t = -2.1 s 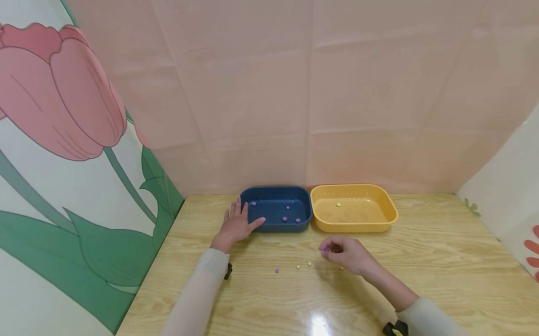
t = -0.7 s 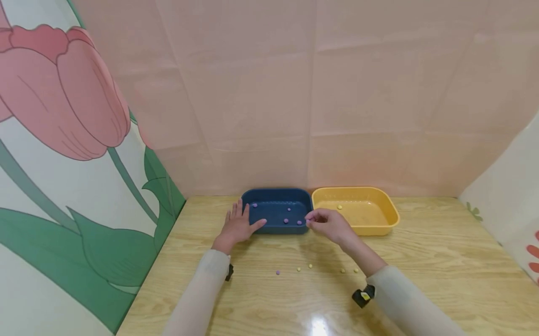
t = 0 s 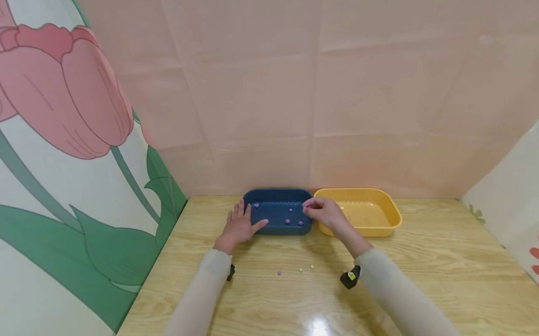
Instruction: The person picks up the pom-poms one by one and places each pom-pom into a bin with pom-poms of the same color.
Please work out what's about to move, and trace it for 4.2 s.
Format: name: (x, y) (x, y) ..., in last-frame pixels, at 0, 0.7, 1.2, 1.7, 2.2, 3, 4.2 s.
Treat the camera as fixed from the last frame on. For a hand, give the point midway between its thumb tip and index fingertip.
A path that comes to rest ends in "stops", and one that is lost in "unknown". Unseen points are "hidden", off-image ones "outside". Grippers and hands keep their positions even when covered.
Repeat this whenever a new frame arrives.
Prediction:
small purple pom-pom: (305, 209) (302, 202) (303, 200) (298, 218) stops
right hand: (314, 209) (312, 202) (312, 200) (314, 195) (307, 199) (304, 215) (293, 247)

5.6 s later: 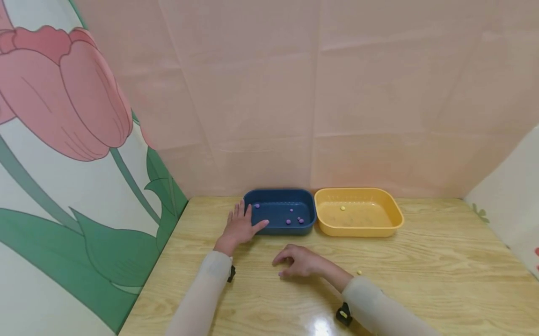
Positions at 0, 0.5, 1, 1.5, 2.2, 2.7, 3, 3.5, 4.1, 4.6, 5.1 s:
small purple pom-pom: (280, 274) (280, 274) (280, 272) (282, 260) (282, 244) (281, 235) (279, 230) (280, 220) (277, 211) (275, 206) hidden
right hand: (287, 271) (288, 273) (290, 272) (292, 260) (292, 245) (289, 236) (288, 230) (288, 220) (285, 210) stops

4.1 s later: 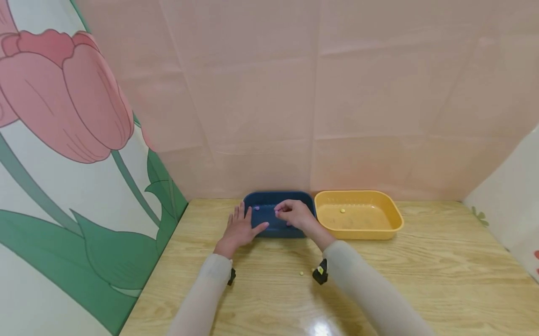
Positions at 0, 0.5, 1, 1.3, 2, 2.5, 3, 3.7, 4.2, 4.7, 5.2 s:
small purple pom-pom: (277, 213) (275, 208) hidden hidden hidden (258, 223) stops
right hand: (285, 213) (283, 210) (285, 209) (288, 207) (300, 204) (312, 208) (327, 210) (347, 212) (365, 211) (383, 209) (387, 210)

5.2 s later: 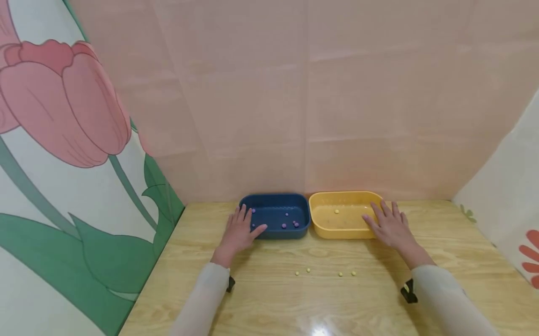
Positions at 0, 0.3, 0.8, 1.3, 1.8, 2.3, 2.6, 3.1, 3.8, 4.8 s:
small yellow pom-pom: (296, 273) (296, 273) (296, 273) (296, 273) (296, 273) (296, 273) (296, 273) (298, 272) (305, 263) (314, 235)
left hand: (267, 217) (275, 222) (291, 235) (300, 255) (309, 270) (311, 275) (311, 275) (310, 275) (315, 266) (325, 237)

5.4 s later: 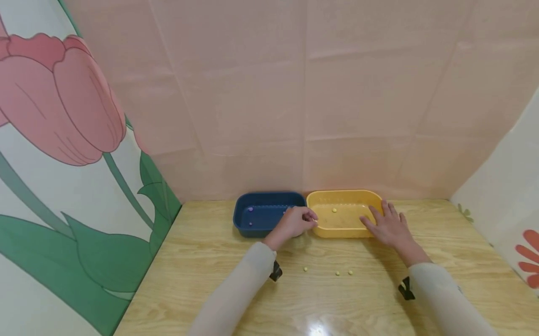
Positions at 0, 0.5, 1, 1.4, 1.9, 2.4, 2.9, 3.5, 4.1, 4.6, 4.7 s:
small yellow pom-pom: (317, 221) (320, 212) (332, 219) (342, 224) stops
small yellow pom-pom: (305, 269) (305, 269) (305, 269) (305, 269) (305, 269) (305, 269) (305, 269) (306, 271) (308, 271) (309, 265) (311, 259)
left hand: (328, 223) (332, 214) (333, 208) (331, 208) (322, 227) (323, 257) (319, 270) (317, 275) (318, 275) (319, 268) (321, 263)

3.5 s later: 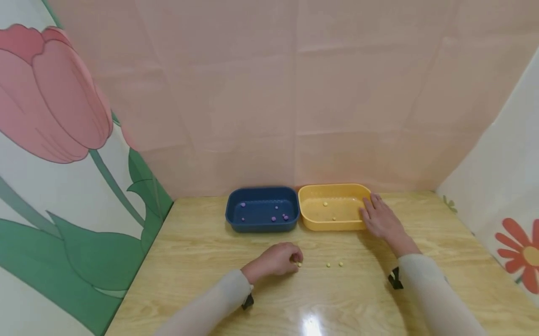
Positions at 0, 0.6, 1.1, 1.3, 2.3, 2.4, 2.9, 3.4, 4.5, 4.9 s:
small yellow pom-pom: (299, 264) (300, 264) (302, 259) (304, 253) (310, 219) (311, 216) (313, 206) hidden hidden hidden
left hand: (310, 267) (311, 267) (311, 261) (313, 256) (321, 221) (321, 218) (324, 208) (323, 207) (335, 242) (340, 260)

